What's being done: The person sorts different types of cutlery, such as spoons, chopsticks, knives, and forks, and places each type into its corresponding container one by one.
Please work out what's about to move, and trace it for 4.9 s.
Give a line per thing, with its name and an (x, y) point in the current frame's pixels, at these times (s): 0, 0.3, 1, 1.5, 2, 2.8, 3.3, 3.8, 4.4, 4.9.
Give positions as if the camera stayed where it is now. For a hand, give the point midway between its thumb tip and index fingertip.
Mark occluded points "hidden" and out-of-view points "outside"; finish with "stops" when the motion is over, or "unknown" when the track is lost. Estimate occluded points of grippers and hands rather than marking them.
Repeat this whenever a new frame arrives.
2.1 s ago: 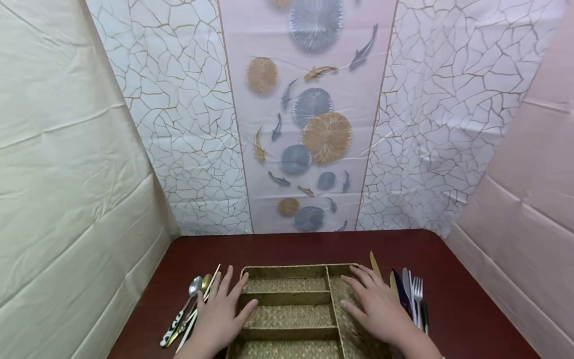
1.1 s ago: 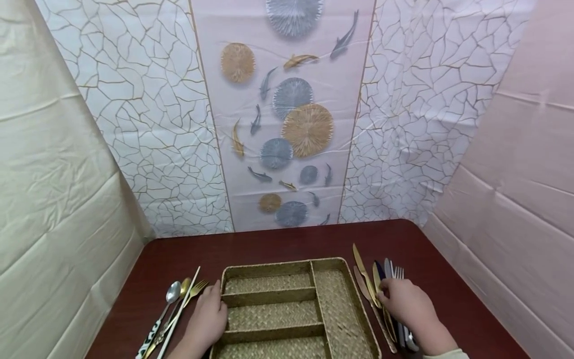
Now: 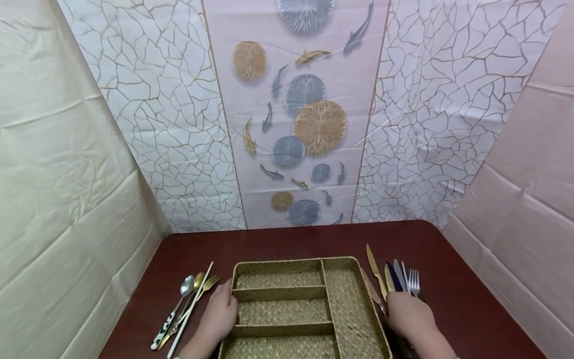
rose-gold table knife: (379, 305) (380, 305) (388, 301) (391, 295) (355, 296) (339, 304) stops
right hand: (391, 312) (391, 312) (401, 310) (398, 299) (370, 301) (352, 310) (352, 308) (350, 308) stops

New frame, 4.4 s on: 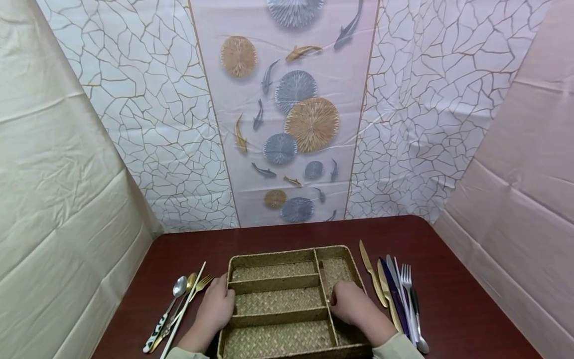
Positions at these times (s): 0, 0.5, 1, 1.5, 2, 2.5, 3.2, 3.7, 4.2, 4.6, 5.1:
right hand: (342, 304) (340, 305) (341, 305) (342, 306) (340, 299) (357, 277) (378, 270) stops

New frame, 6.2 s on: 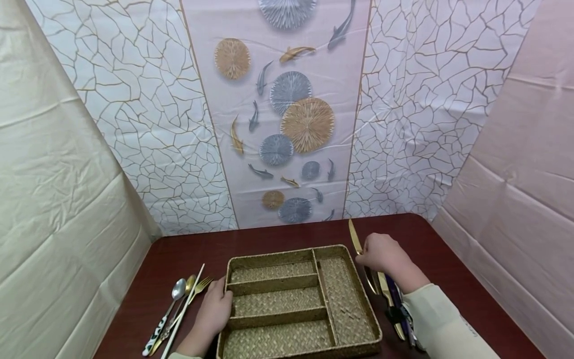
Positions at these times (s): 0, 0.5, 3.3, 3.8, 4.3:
gold knife with curved handle: (361, 256) (348, 270) hidden hidden hidden
right hand: (370, 259) (357, 268) unknown

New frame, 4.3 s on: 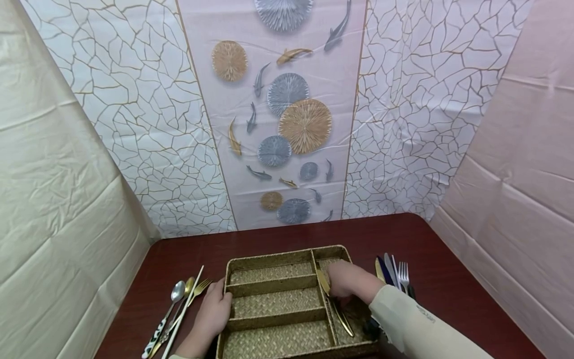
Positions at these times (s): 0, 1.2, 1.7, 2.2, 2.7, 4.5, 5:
gold table knife: (380, 274) (380, 274) (380, 274) (390, 298) (387, 301) stops

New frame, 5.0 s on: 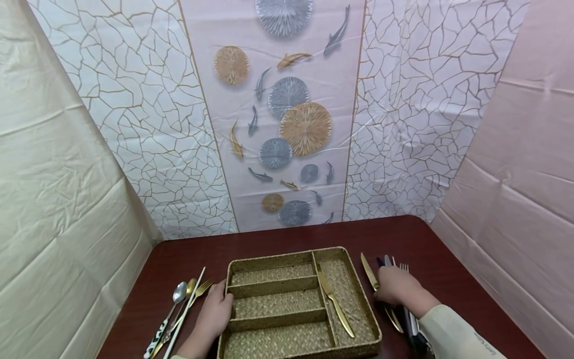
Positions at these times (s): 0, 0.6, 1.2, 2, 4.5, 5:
gold table knife: (379, 293) (377, 276) (368, 266) (344, 281) hidden hidden
right hand: (386, 292) (387, 279) (378, 269) (353, 281) unknown

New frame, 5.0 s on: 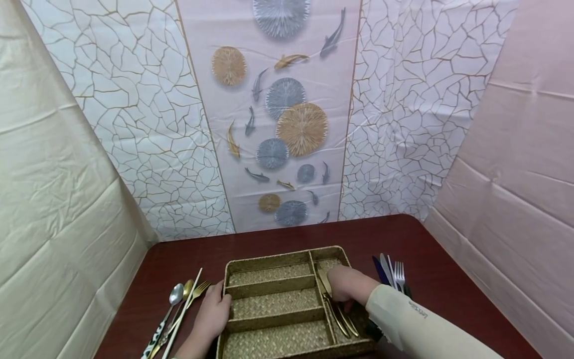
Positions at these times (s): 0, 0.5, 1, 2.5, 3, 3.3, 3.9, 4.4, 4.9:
dark purple table knife: (382, 274) (382, 274) (382, 274) (382, 274) (382, 274) (384, 297) (385, 298) (381, 297) (376, 296)

